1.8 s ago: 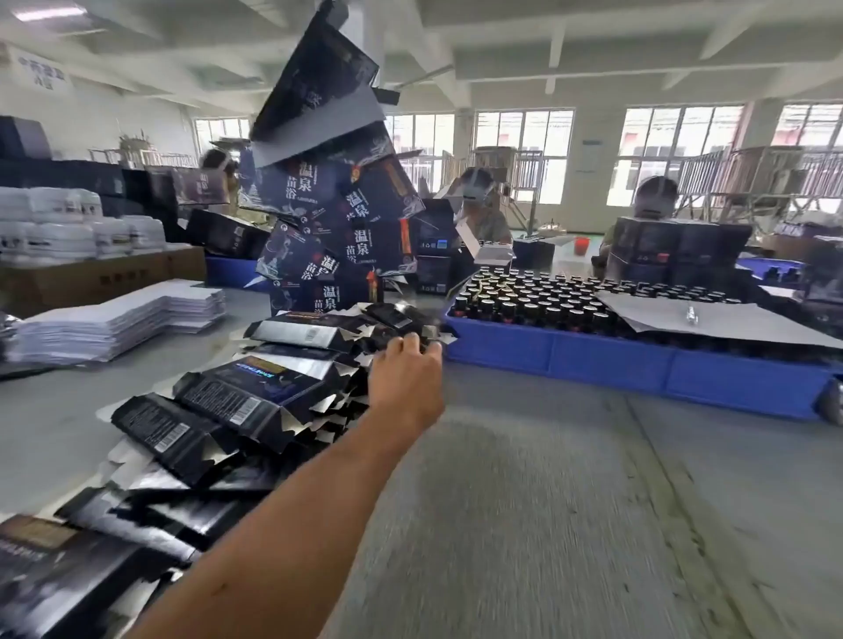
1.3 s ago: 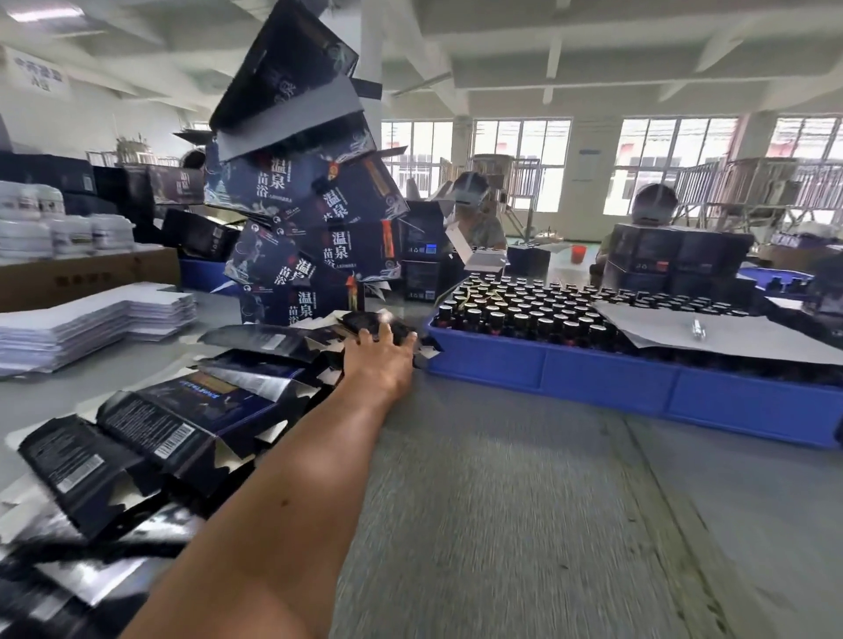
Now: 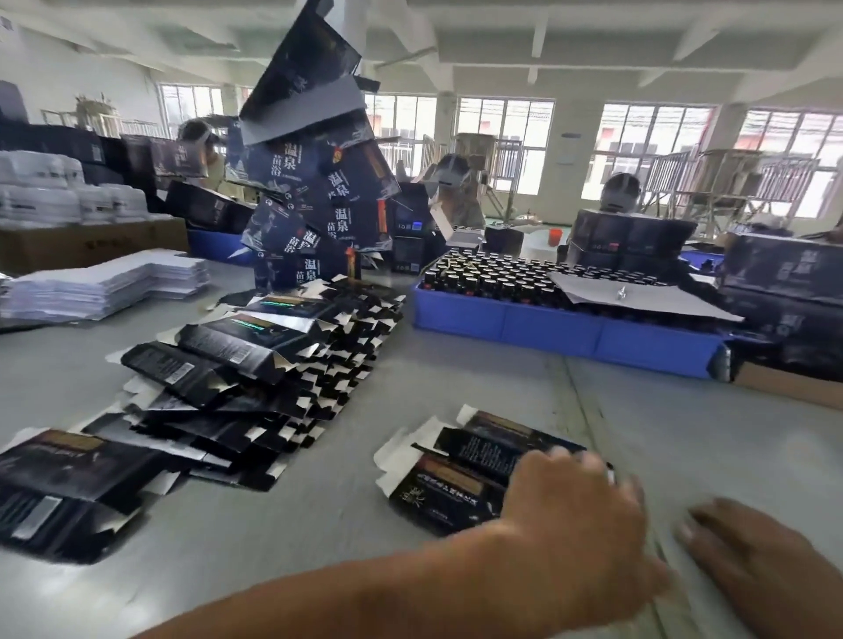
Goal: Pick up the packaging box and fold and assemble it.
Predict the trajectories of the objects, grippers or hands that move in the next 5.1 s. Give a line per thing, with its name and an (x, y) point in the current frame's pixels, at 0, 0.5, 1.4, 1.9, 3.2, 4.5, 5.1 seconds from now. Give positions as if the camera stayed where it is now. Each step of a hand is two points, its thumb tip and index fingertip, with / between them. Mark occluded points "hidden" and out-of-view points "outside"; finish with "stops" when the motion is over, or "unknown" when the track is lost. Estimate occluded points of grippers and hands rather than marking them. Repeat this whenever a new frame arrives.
black folding packaging box: (514, 444) (448, 451) (479, 422) (519, 463) (561, 470) (555, 476) (567, 483)
black folding packaging box: (448, 491) (440, 521) (399, 489) stops
left hand: (644, 550)/(597, 484) (477, 476)/(437, 435) (506, 476)/(468, 368) (544, 519)/(517, 408) (541, 525)/(608, 452) (534, 519)/(581, 462) (545, 522)/(567, 405)
right hand: (689, 529)/(695, 503) (618, 516)/(613, 490) (587, 525)/(585, 491) (624, 501)/(625, 480) (621, 493)/(633, 435) (596, 519)/(615, 454) (612, 494)/(608, 472)

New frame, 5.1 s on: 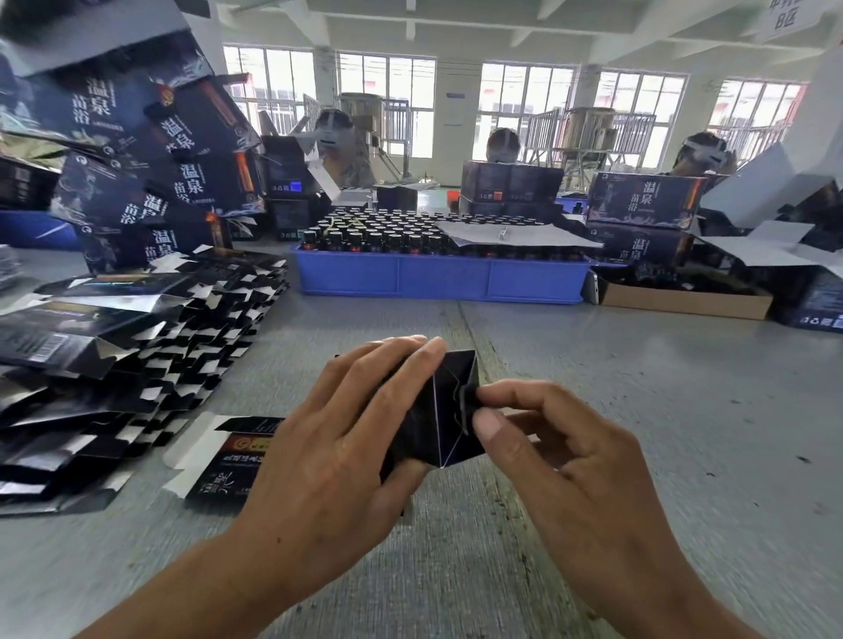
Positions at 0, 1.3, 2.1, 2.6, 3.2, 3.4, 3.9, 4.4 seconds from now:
black folding packaging box: (424, 408) (434, 410) (418, 415) (445, 444) (454, 454) (452, 457) (461, 456) (463, 457)
left hand: (425, 457)/(431, 331) (440, 449)/(458, 349) (407, 390)/(369, 306) (428, 428)/(424, 348) (413, 390)/(440, 370) (415, 387)/(441, 368) (422, 390)/(451, 367) (423, 395)/(451, 353)
right hand: (477, 410)/(473, 390) (458, 451)/(482, 355) (435, 459)/(453, 387) (504, 392)/(491, 330) (516, 407)/(524, 361) (519, 402)/(518, 332) (537, 397)/(517, 355) (526, 395)/(507, 368)

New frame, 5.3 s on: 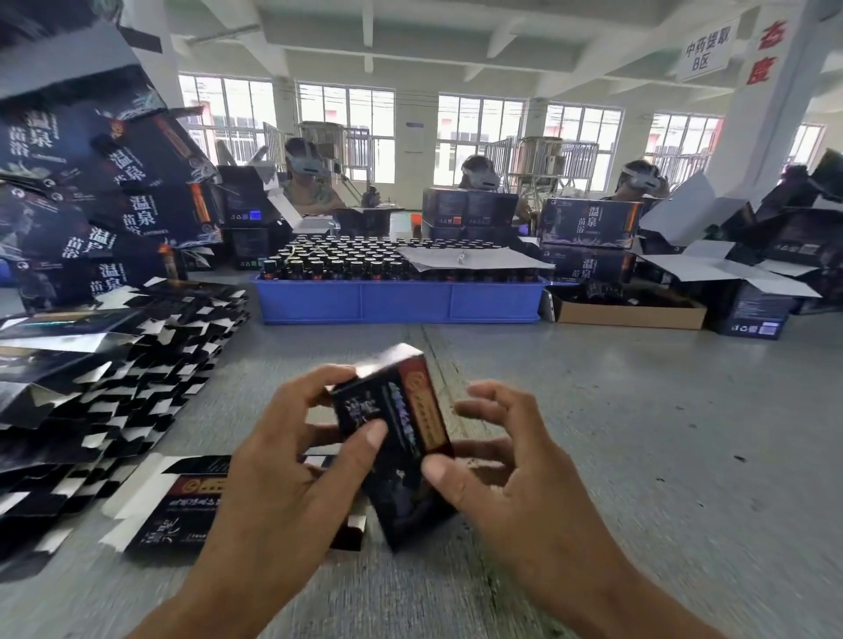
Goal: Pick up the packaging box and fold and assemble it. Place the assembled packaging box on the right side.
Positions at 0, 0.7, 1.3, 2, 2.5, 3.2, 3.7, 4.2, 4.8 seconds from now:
black folding packaging box: (399, 448) (574, 389) hidden hidden (616, 335) stops
black folding packaging box: (211, 507) (272, 506) hidden hidden hidden (334, 471) (366, 468) (359, 456) (359, 445)
left hand: (380, 442)/(359, 381) (330, 533)/(327, 437) unknown
right hand: (422, 467)/(458, 391) (567, 413)/(597, 398) unknown

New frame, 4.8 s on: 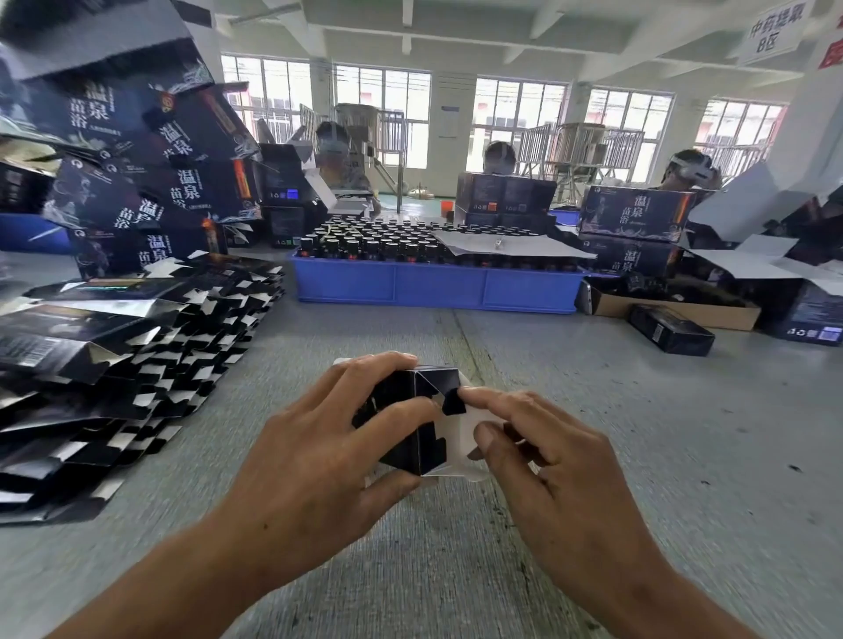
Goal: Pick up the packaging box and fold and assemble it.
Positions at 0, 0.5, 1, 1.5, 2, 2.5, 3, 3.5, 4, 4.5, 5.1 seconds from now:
black folding packaging box: (406, 419) (401, 409) (416, 409) (419, 414) (431, 427) (428, 429) (424, 396) (422, 430) (441, 442) (446, 449) (446, 451)
left hand: (417, 485)/(431, 400) (412, 468)/(431, 390) (431, 466)/(441, 395) (444, 473)/(418, 345) (464, 493)/(445, 367) (464, 492)/(442, 366) (408, 453)/(439, 353) (426, 408)/(387, 326) (444, 450)/(419, 344) (413, 400)/(434, 372) (416, 400)/(432, 363)
right hand: (480, 432)/(452, 392) (430, 505)/(440, 377) (445, 445)/(476, 369) (466, 427)/(465, 395) (459, 429)/(467, 415) (457, 436)/(464, 414) (463, 442)/(489, 363) (448, 451)/(463, 378) (498, 420)/(500, 333) (513, 410)/(491, 366) (512, 400)/(514, 345)

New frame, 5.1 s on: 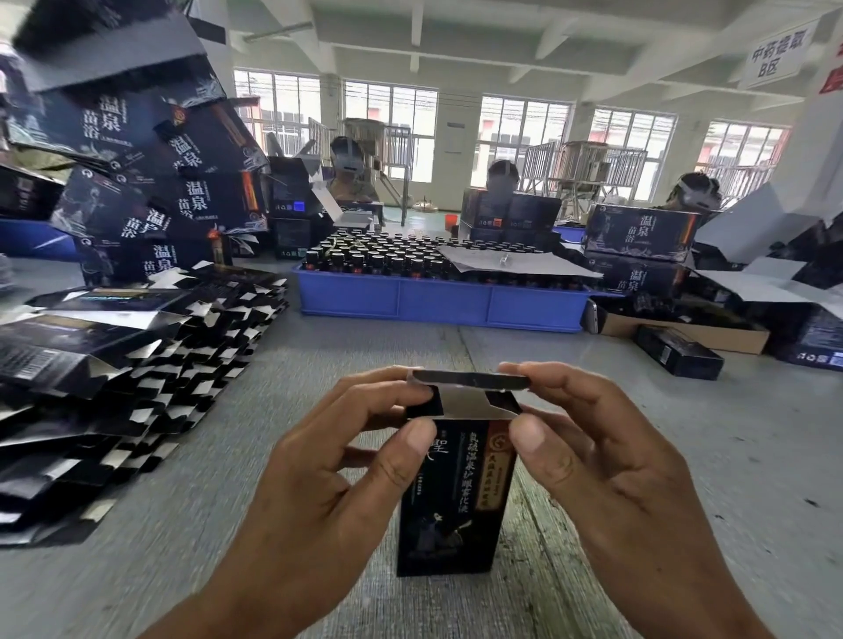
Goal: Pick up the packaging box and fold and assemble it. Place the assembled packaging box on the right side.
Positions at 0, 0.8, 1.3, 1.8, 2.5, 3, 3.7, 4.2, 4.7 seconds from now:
black folding packaging box: (454, 487) (458, 488) (459, 489) (434, 451) (500, 422) hidden hidden hidden hidden
left hand: (424, 431)/(441, 392) (428, 427)/(428, 356) (426, 430)/(452, 401) (432, 464)/(399, 352) (424, 488)/(422, 407) unknown
right hand: (526, 436)/(528, 376) (538, 429)/(524, 403) (526, 436)/(515, 417) (457, 483)/(492, 388) (504, 458)/(520, 419) unknown

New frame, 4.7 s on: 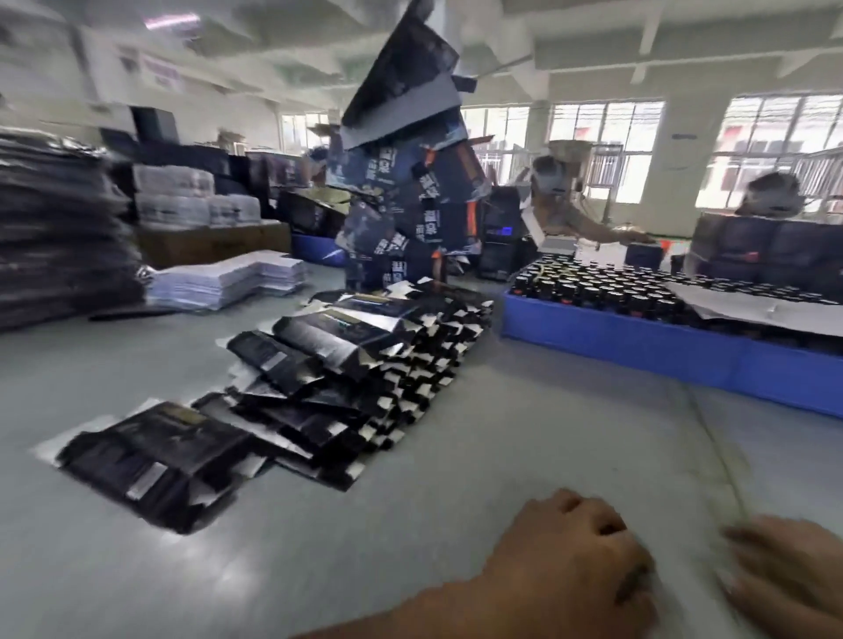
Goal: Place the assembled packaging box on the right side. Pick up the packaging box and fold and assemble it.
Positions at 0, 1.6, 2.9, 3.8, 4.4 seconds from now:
black folding packaging box: (155, 458) hidden (627, 529) (652, 509) (646, 522)

